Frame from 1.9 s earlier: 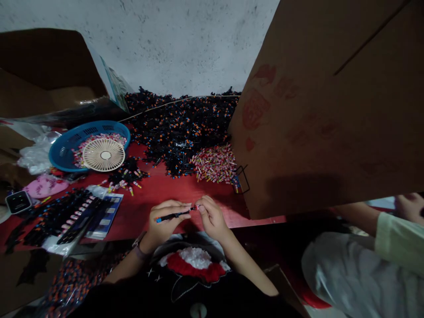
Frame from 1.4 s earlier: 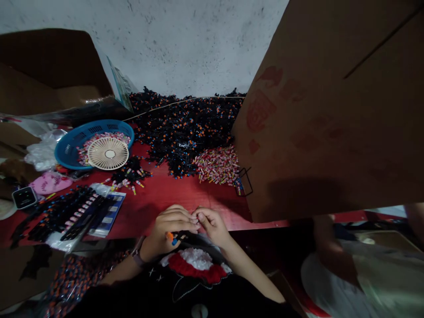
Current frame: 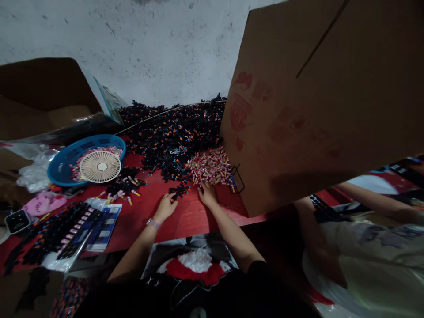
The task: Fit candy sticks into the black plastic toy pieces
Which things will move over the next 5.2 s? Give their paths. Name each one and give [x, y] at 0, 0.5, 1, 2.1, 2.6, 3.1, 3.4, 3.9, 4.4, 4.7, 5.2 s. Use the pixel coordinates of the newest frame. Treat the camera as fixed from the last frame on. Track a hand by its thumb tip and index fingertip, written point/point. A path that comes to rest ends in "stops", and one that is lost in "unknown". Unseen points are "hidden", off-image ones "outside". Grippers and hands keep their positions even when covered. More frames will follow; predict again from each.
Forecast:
black plastic toy piece: [175, 193] [167, 213] [161, 213] [167, 239] [171, 243] [170, 240] [174, 241] [174, 230] [120, 183] hidden hidden
pink candy stick: hidden [194, 202] [186, 208] [185, 236] [187, 236] [185, 236] [188, 236] [187, 234] hidden hidden hidden
black plastic toy piece: [182, 190] [178, 195] [178, 195] [178, 195] [178, 195] [178, 195] [178, 195] [178, 195] [178, 195] [180, 192] [176, 208]
pink candy stick: hidden hidden [204, 211] [204, 211] [204, 211] [204, 211] [204, 211] [204, 211] [201, 202] [205, 202] [198, 207]
left hand: [175, 201]/[176, 193] [167, 214]/[170, 207] [167, 215]/[159, 209] [178, 240]/[170, 237] [179, 240]/[178, 239] [178, 239]/[178, 238] [181, 240]/[182, 238] [181, 231]/[180, 229] [129, 187]/[123, 184] [173, 198]/[175, 190] [182, 212]/[176, 215]
right hand: [199, 188]/[198, 184] [194, 203]/[192, 201] [187, 206]/[183, 207] [186, 235]/[185, 243] [186, 232]/[186, 239] [184, 233]/[184, 241] [186, 233]/[187, 243] [184, 226]/[183, 237] [199, 203]/[200, 201] [203, 202]/[204, 201] [196, 207]/[198, 207]

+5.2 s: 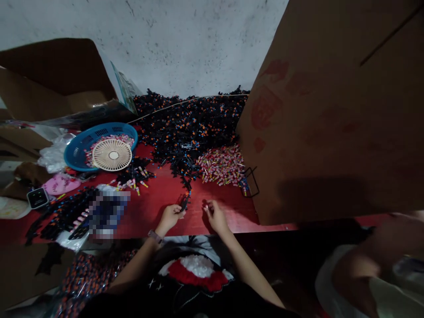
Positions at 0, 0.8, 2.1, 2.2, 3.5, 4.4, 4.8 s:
black plastic toy piece: [183, 204] [166, 208] [169, 216] [170, 201] [147, 193] stops
pink candy stick: [207, 206] [187, 208] [181, 217] [179, 213] [135, 195] stops
black plastic toy piece: [187, 185] [187, 185] [187, 185] [187, 185] [174, 204] [165, 202] [171, 227]
pink candy stick: hidden hidden hidden hidden [195, 205] [184, 205] [189, 219]
left hand: [189, 209]/[182, 211] [184, 210]/[175, 212] [180, 217]/[176, 216] [177, 199]/[173, 201] [181, 205]/[175, 208] [178, 204]/[174, 203] [180, 223]/[182, 221]
right hand: [204, 206]/[205, 205] [194, 206]/[191, 213] [182, 213]/[180, 225] [182, 205]/[181, 214] [194, 205]/[192, 207] [186, 206]/[181, 211] [187, 214]/[182, 221]

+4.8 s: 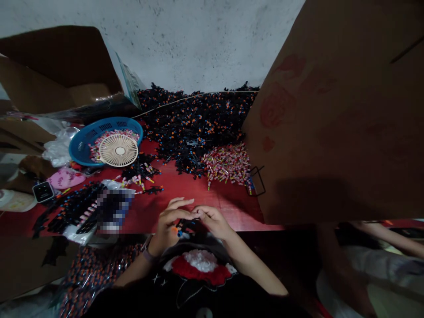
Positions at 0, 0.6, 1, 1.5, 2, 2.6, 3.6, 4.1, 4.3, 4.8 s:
black plastic toy piece: [184, 226] [160, 188] [161, 186] stops
pink candy stick: [197, 216] [176, 205] [164, 199] [151, 193] stops
black plastic toy piece: hidden hidden hidden [178, 174] [174, 198] [173, 207] [176, 207] [170, 214] [168, 212] [173, 188]
pink candy stick: [209, 185] [209, 186] [208, 185] [214, 187] [197, 197] [196, 202] [190, 210] [186, 216] [186, 214] [179, 205]
left hand: [190, 221]/[192, 219] [157, 192]/[158, 189] [170, 181]/[169, 171] [178, 185]/[179, 179] [186, 198]/[182, 198] [192, 205]/[187, 206] [182, 207]/[183, 211] [180, 216]/[184, 218] [179, 216]/[183, 217] [177, 190]/[175, 191]
right hand: [197, 212]/[190, 219] [209, 193]/[207, 189] [206, 188]/[205, 187] [213, 187]/[210, 185] [196, 195]/[192, 198] [198, 201]/[194, 202] [191, 208]/[185, 215] [189, 211]/[180, 218] [189, 211]/[181, 219] [192, 197]/[189, 203]

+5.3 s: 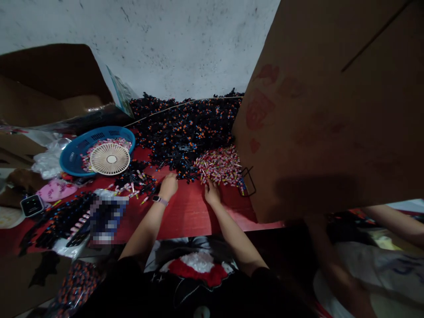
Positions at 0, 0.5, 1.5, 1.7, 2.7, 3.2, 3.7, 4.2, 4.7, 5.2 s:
black plastic toy piece: hidden [180, 204] [189, 210] [178, 207] [176, 214] [176, 229] [149, 188] hidden hidden hidden
pink candy stick: hidden [204, 197] [209, 205] [204, 206] [190, 214] [191, 228] [155, 199] hidden hidden hidden
black plastic toy piece: hidden [177, 191] [175, 198] [175, 198] [175, 198] [175, 198] [175, 198] [175, 201] [172, 207] [177, 211]
pink candy stick: hidden hidden hidden hidden hidden hidden hidden [205, 185] [206, 197] [194, 207]
left hand: [175, 181]/[176, 176] [183, 212]/[185, 211] [189, 213]/[190, 209] [185, 207]/[181, 206] [182, 213]/[178, 213] [182, 225]/[182, 227] [156, 189]/[151, 186] [171, 206]/[180, 198] [177, 209]/[177, 207] [184, 210]/[184, 208]
right hand: [206, 186]/[206, 178] [202, 198]/[200, 194] [207, 203]/[207, 205] [203, 204]/[201, 206] [190, 211]/[186, 216] [189, 223]/[186, 235] [202, 199]/[200, 195] [204, 189]/[199, 183] [204, 196]/[204, 198] [196, 206]/[192, 209]

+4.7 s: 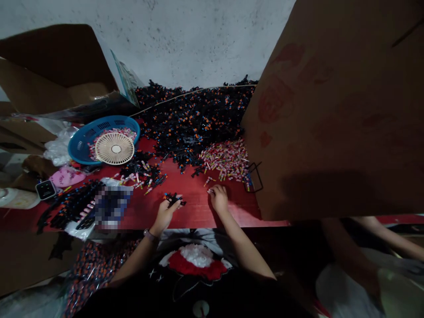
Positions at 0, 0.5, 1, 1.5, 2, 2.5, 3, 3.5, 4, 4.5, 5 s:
black plastic toy piece: [174, 200] [179, 204] [179, 214] [157, 176] hidden hidden hidden hidden hidden hidden hidden
pink candy stick: [210, 191] [197, 200] [194, 209] hidden hidden hidden hidden hidden hidden hidden hidden
black plastic toy piece: hidden hidden hidden hidden [183, 162] [185, 183] [180, 191] [180, 170] [175, 172] stops
pink candy stick: [207, 181] [207, 181] [207, 181] [207, 183] [206, 182] [209, 183] [209, 185] [192, 172] [184, 169] [181, 172] [185, 173]
black plastic toy piece: hidden hidden hidden hidden hidden [187, 186] [187, 196] stops
left hand: [180, 201]/[180, 199] [186, 203]/[186, 201] [185, 211]/[189, 211] [160, 180]/[158, 175] [185, 170]/[187, 162] [183, 191]/[188, 189] [178, 188]/[173, 187] [184, 168]/[179, 163] [180, 168]/[179, 169] stops
right hand: [208, 189]/[207, 191] [199, 199]/[195, 202] [197, 207]/[192, 214] [204, 185]/[202, 184] [212, 186]/[207, 179] [210, 186]/[209, 183] [212, 185]/[210, 182] [194, 172]/[192, 171] [187, 176]/[186, 172] [185, 179]/[183, 175] [187, 179]/[184, 176]

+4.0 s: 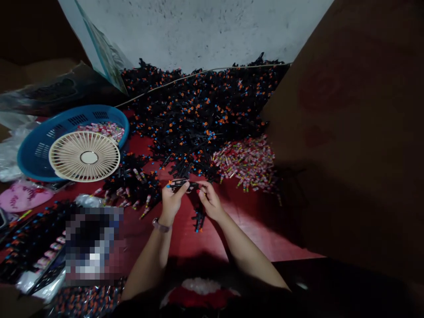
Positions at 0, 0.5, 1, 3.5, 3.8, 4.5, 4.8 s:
black plastic toy piece: [180, 185] [179, 188] [183, 187] hidden [207, 257] [208, 279] [221, 303]
pink candy stick: [197, 185] [194, 190] [197, 192] hidden [228, 221] [235, 287] [242, 294]
right hand: [199, 191]/[196, 184] [198, 198]/[192, 189] [200, 198]/[194, 191] [213, 205]/[214, 215] [226, 226]/[234, 226] [237, 298]/[224, 286] [250, 311]/[231, 280]

